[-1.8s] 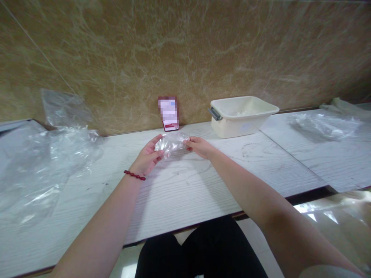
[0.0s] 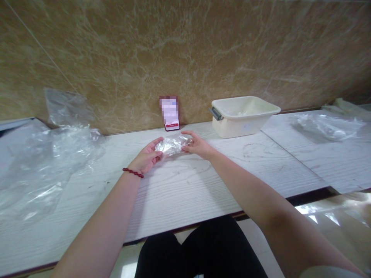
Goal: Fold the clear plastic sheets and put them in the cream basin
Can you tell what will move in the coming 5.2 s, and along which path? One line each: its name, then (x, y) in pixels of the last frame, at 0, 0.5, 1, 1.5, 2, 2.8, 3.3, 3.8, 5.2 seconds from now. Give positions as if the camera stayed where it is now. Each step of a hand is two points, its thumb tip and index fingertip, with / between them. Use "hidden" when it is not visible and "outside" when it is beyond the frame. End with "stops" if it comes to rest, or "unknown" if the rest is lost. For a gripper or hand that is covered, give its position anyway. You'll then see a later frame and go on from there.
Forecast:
clear plastic sheet: (173, 145) (174, 147) (177, 150) (178, 149) (180, 157) (177, 140) (174, 157) (173, 158) (236, 106)
left hand: (164, 153)/(163, 138) (166, 155)/(166, 140) (170, 151)/(171, 142) (171, 150)/(169, 140) (169, 153)/(177, 151) (177, 156)/(176, 142) (168, 147)/(162, 139) (167, 146)/(169, 141) (164, 146)/(167, 141)
right hand: (183, 149)/(181, 133) (188, 137)/(186, 141) (185, 137)/(187, 141) (186, 136)/(188, 138) (186, 137)/(187, 140) (174, 146)/(176, 143) (178, 147)/(175, 147) (176, 149)/(175, 152) (243, 95)/(245, 98)

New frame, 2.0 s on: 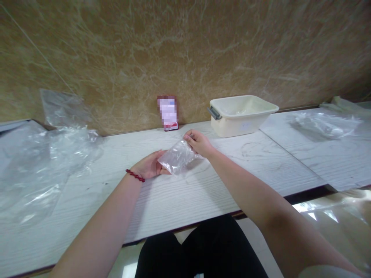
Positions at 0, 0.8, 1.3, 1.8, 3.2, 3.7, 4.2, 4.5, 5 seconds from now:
clear plastic sheet: (178, 157) (176, 140) (173, 157) (171, 158) (234, 105) (233, 107) (231, 109) stops
left hand: (167, 153)/(175, 151) (175, 156)/(174, 142) (166, 147)/(160, 140) (166, 146)/(168, 141) stops
right hand: (184, 137)/(185, 140) (172, 146)/(174, 143) (176, 147)/(173, 147) (174, 149)/(173, 152) (241, 94)/(243, 96) unknown

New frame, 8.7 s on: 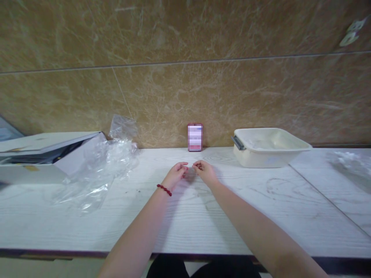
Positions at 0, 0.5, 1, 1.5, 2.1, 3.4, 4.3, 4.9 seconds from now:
clear plastic sheet: (123, 129) (123, 129) (123, 129) (123, 132) (127, 134) (142, 151) (173, 212) (184, 165)
left hand: (187, 168)/(188, 165) (132, 152)/(130, 148) (140, 150)/(134, 145) (135, 153)/(132, 153) (138, 150)/(128, 148) (154, 164)/(153, 164) (164, 194)/(159, 195) (174, 147)/(173, 145)
right hand: (193, 166)/(193, 166) (193, 165)/(194, 166) (194, 163)/(194, 168) (194, 163)/(195, 168) (195, 163)/(195, 168) (195, 162)/(195, 165) (181, 182)/(178, 174) (192, 142)/(193, 143)

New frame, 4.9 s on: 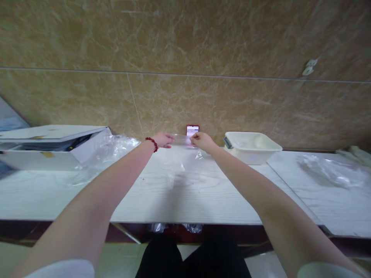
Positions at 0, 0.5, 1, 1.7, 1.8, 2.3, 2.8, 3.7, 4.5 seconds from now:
clear plastic sheet: (184, 157) (188, 144) (191, 160) (195, 174) (195, 173) (193, 172) (193, 173) stops
left hand: (177, 143)/(175, 141) (180, 134)/(178, 130) (180, 153)/(181, 151) (184, 167)/(181, 164) (184, 167)/(182, 166) (186, 163)/(185, 164) (188, 165)/(185, 160) (182, 159)/(179, 157) (188, 171)/(189, 166)
right hand: (191, 139)/(191, 141) (196, 125)/(195, 126) (196, 167)/(194, 167) (205, 192)/(202, 189) (204, 180)/(201, 178) (189, 175)/(193, 165) (188, 175)/(193, 164) (188, 175)/(193, 164) (191, 171)/(193, 163)

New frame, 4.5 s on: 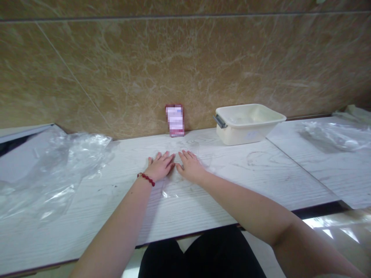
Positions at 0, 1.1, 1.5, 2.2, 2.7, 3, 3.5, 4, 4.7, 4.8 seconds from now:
clear plastic sheet: (179, 170) (179, 173) (187, 172) (185, 171) (185, 170) (186, 171) (188, 171) (186, 171) stops
left hand: (174, 164)/(176, 157) (169, 187)/(167, 160) (185, 170)/(179, 154) (202, 188)/(201, 168) (191, 169)/(192, 156) (191, 169)/(192, 161) (187, 167)/(187, 166) (184, 167)/(186, 161) (183, 169)/(190, 165) (184, 171)/(189, 167)
right hand: (177, 164)/(180, 153) (186, 161)/(189, 149) (210, 155)/(215, 153) (208, 153)/(209, 154) (194, 158)/(196, 162) (192, 160)/(193, 165) (200, 164)/(198, 162) (202, 175)/(196, 165) (204, 178)/(196, 165) (205, 179)/(196, 165)

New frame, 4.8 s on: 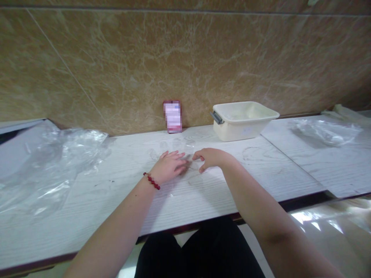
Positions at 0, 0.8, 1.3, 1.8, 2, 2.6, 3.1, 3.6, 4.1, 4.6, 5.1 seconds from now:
left hand: (182, 165)/(187, 162) (153, 150)/(149, 151) (156, 144)/(153, 142) (163, 157)/(153, 143) (163, 158)/(156, 139) (169, 159)/(166, 140) (164, 157)/(167, 146) (161, 157)/(163, 152) (164, 164)/(164, 154) (163, 166)/(163, 153) (162, 154)/(162, 147)
right hand: (202, 173)/(193, 160) (202, 173)/(194, 160) (202, 173)/(193, 160) (191, 157)/(189, 151) (188, 154)/(186, 148) (178, 157)/(173, 142) (177, 159)/(176, 156) (178, 159)/(177, 157) (179, 158)/(178, 155) (182, 156)/(181, 154) (195, 146)/(193, 145)

